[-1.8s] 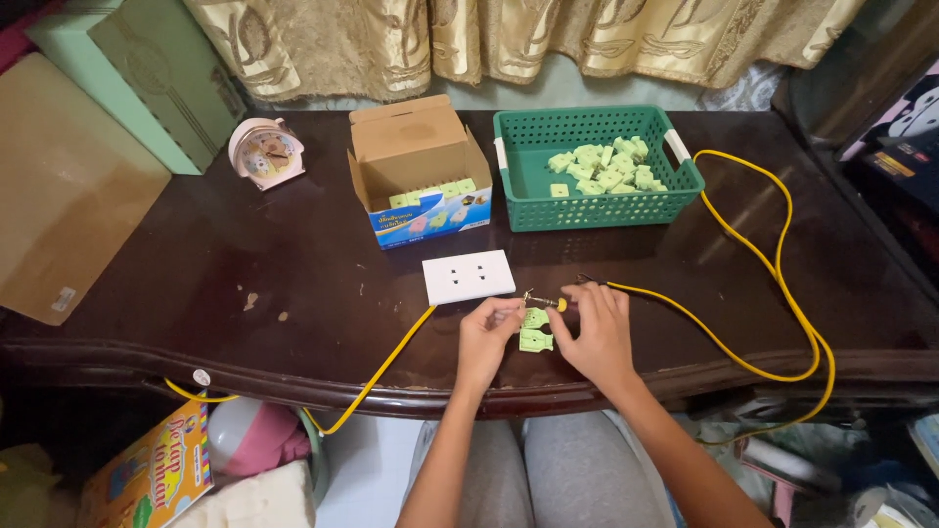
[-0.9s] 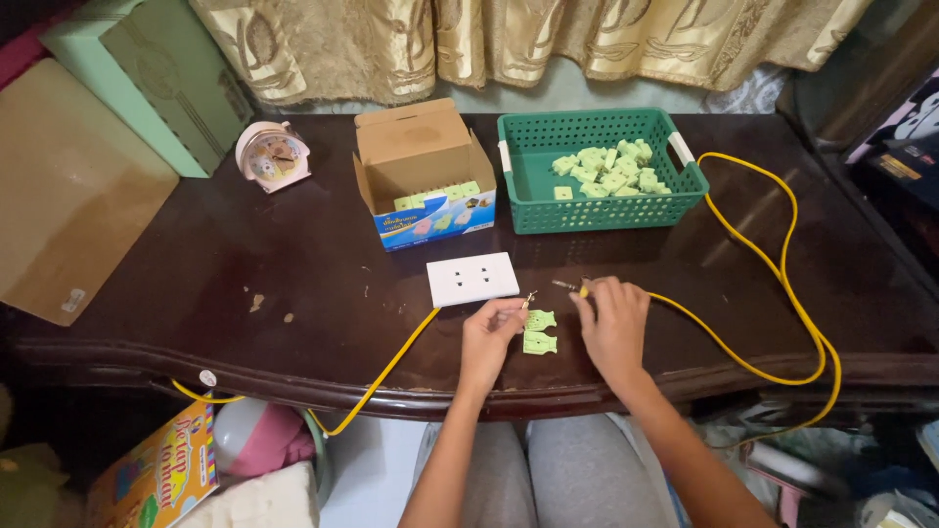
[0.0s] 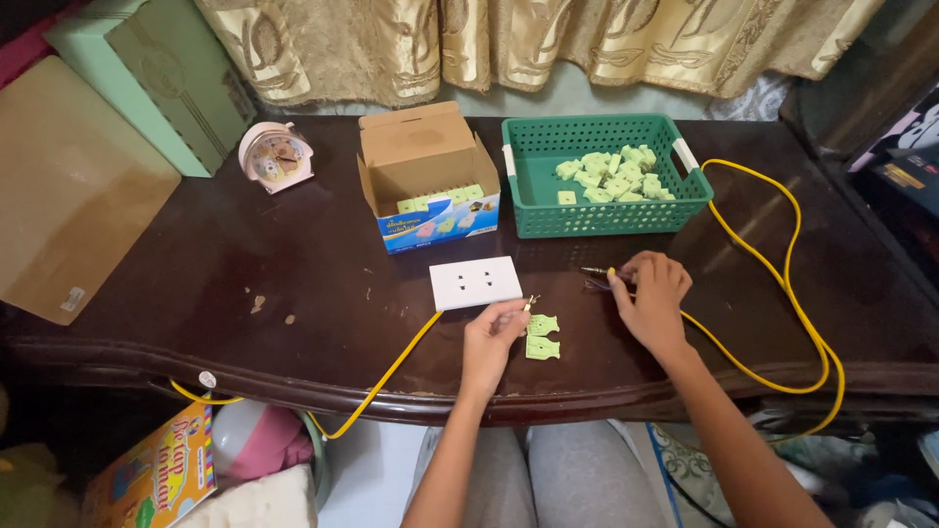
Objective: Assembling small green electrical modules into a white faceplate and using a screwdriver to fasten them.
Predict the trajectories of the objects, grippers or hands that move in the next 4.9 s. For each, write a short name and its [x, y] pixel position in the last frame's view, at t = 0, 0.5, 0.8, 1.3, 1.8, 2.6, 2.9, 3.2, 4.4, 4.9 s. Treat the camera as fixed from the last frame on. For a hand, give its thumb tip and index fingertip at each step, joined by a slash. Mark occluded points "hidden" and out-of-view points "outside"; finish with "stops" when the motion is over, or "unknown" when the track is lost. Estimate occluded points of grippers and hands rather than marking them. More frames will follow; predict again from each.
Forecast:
yellow electrical cable: [784, 282] [778, 277] [764, 264] [767, 261] [769, 265] stops
small brass plug prong: [530, 304] [527, 302] [525, 300] [523, 303] [519, 305] [522, 308] [519, 313] [510, 310] [528, 323] [526, 322]
left hand: [528, 317]/[525, 302] [518, 309]/[519, 302] [520, 307]/[519, 300] [523, 313]/[518, 294] [510, 312]/[508, 301] [509, 317]/[507, 310] [509, 322]/[504, 326] [502, 316]/[499, 315] [515, 323]/[521, 323] [512, 326]/[521, 333]
right hand: [611, 278]/[628, 273] [593, 284]/[594, 283] [555, 303]/[559, 299] [555, 310]/[560, 309] [555, 311]/[564, 312] [566, 313]/[570, 311] [567, 314]/[571, 313] [563, 321]/[565, 319] [568, 328]/[570, 326] [570, 333]/[573, 328]

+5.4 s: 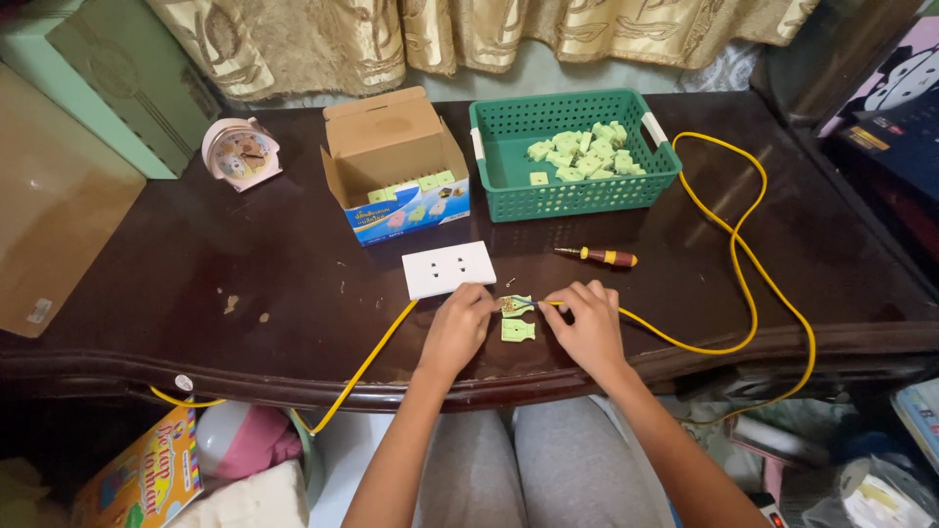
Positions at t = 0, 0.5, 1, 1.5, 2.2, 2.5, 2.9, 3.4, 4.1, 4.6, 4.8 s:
light green plug shell half: [516, 305] [516, 305] [516, 305] [516, 305] [520, 305] [519, 306] [530, 306] [541, 283] stops
light green plug shell half: [518, 330] [518, 330] [522, 331] [521, 334] [520, 301] [519, 301] [530, 303] [540, 280] stops
left hand: [488, 308]/[496, 315] [509, 309]/[507, 303] [517, 331]/[508, 328] [517, 345]/[521, 329] [519, 315]/[517, 300] [516, 317]/[518, 304] [523, 310]/[522, 304] [521, 308]/[508, 291] [500, 305]/[498, 295] [450, 292]/[452, 286] [464, 298]/[463, 296]
right hand: [543, 309]/[547, 306] [543, 310]/[547, 307] [542, 309]/[546, 307] [541, 310]/[546, 306] [542, 310]/[544, 307] [541, 310]/[544, 303] [530, 316]/[529, 302] [538, 291]/[549, 286] stops

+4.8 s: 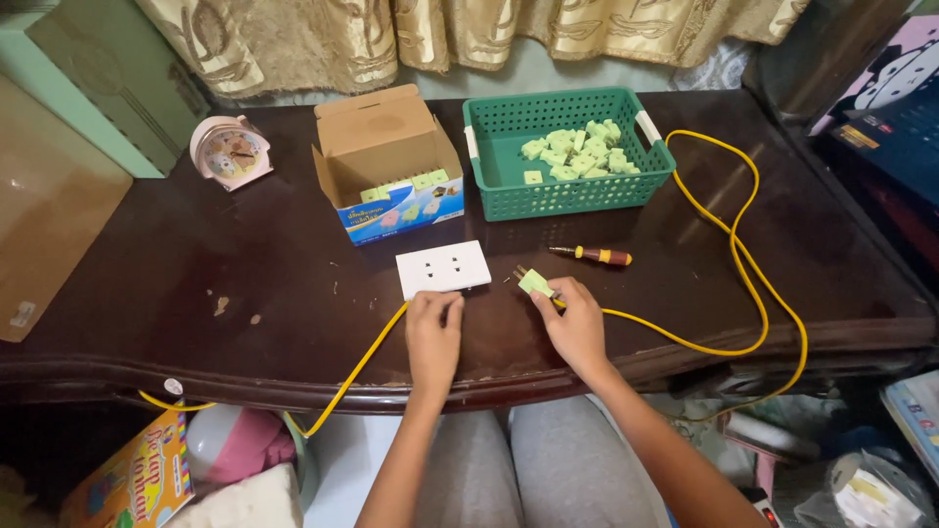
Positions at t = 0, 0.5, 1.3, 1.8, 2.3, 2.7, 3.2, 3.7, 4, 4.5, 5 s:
yellow electrical cable: [732, 233] [731, 232] [719, 234] stops
light green plug shell half: [536, 286] [533, 287] [496, 280] [497, 270] [486, 269] [487, 269] [487, 270] [489, 270] [489, 271] [484, 276] [482, 275]
light green plug shell half: [534, 285] [533, 286] [496, 278] [497, 269] [486, 269] [487, 269] [487, 270] [489, 270] [490, 271] [484, 276] [482, 275]
left hand: [459, 300]/[458, 298] [472, 302]/[469, 303] [497, 287]/[488, 287] [491, 289]/[495, 272] [490, 280]/[481, 270] [489, 281]/[483, 271] [490, 280]/[485, 270] [491, 282]/[486, 271] [492, 282]/[489, 271] [480, 278]/[485, 270] [478, 281]/[481, 274]
right hand: [532, 294]/[546, 289] [528, 296]/[541, 292] [507, 295]/[497, 292] [504, 299]/[501, 268] [519, 284]/[521, 268] [508, 280]/[510, 273] [511, 272]/[514, 273] [504, 272]/[507, 273] [498, 273]/[504, 272] [487, 272]/[497, 258] [570, 267]/[577, 246]

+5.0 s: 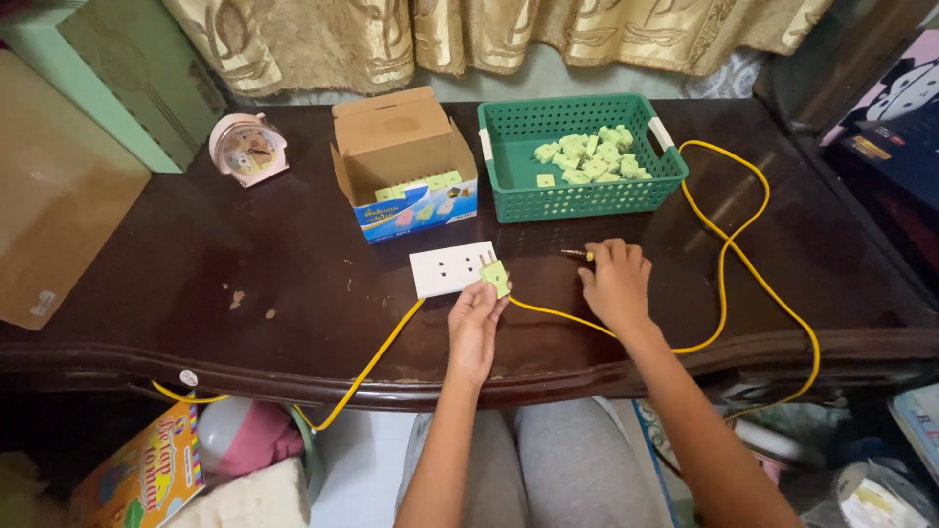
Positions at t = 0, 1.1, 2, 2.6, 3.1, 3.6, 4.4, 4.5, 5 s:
red and yellow screwdriver: [591, 255] [533, 294] [538, 295] stops
left hand: [492, 284]/[495, 277] [491, 284]/[495, 276] [502, 291]/[502, 281] stops
right hand: [583, 272]/[590, 251] [524, 307]/[529, 290] [516, 309]/[535, 291] [522, 288]/[537, 293] [533, 299]/[545, 304] [521, 293]/[539, 282] [540, 281]/[540, 298] [535, 281]/[539, 296] [534, 293]/[542, 312]

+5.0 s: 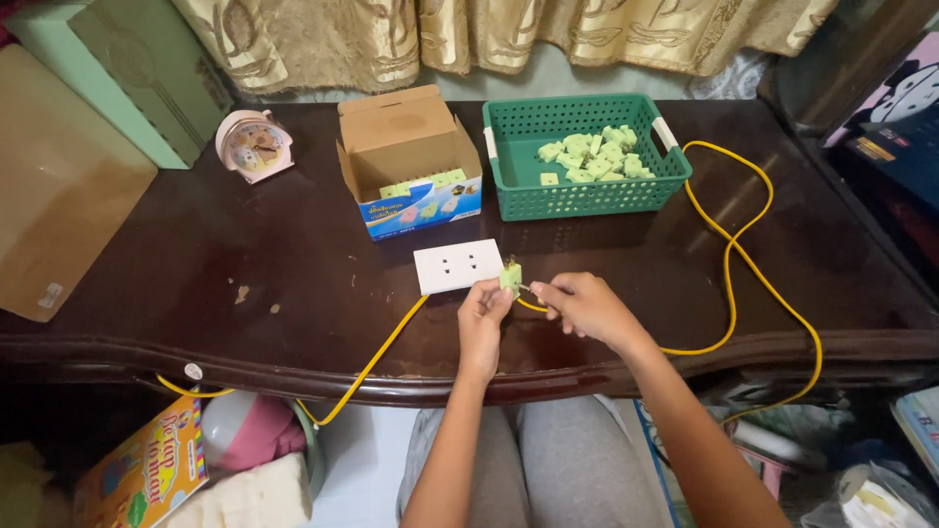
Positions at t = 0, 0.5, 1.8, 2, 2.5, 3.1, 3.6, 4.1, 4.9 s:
red and yellow screwdriver: [543, 296] [545, 297] [547, 303] [546, 302] [553, 313] [556, 321] [545, 315] [547, 325] [584, 271]
right hand: [536, 290]/[544, 310] [519, 307]/[542, 293] [540, 281]/[544, 313] [526, 310]/[544, 306] [535, 280]/[535, 316] [534, 288]/[534, 319] [529, 306]/[539, 315] [533, 291]/[539, 322] [558, 276]/[576, 263]

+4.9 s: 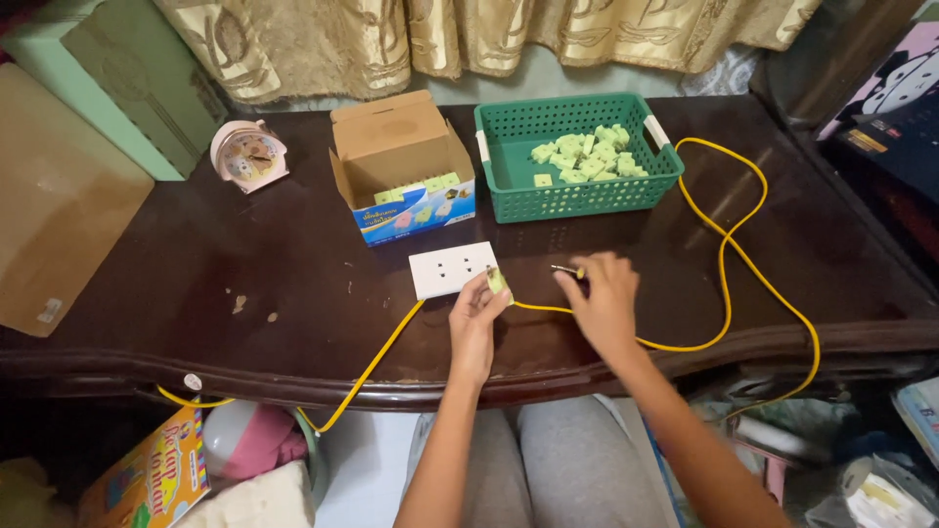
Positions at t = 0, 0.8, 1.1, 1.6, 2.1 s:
yellow electrical cable: [726, 236] [707, 216] [698, 207] stops
light green plug shell half: [497, 283] [480, 255] [473, 248] stops
light green plug shell half: [497, 283] [480, 255] [473, 248] stops
left hand: [509, 293]/[495, 271] [485, 285]/[412, 257] [482, 288]/[413, 255] [481, 290]/[414, 256] [474, 289]/[413, 256]
right hand: [556, 277]/[573, 264] [473, 246]/[486, 244] [463, 249]/[476, 244] [456, 247]/[477, 246] [467, 267]/[478, 243]

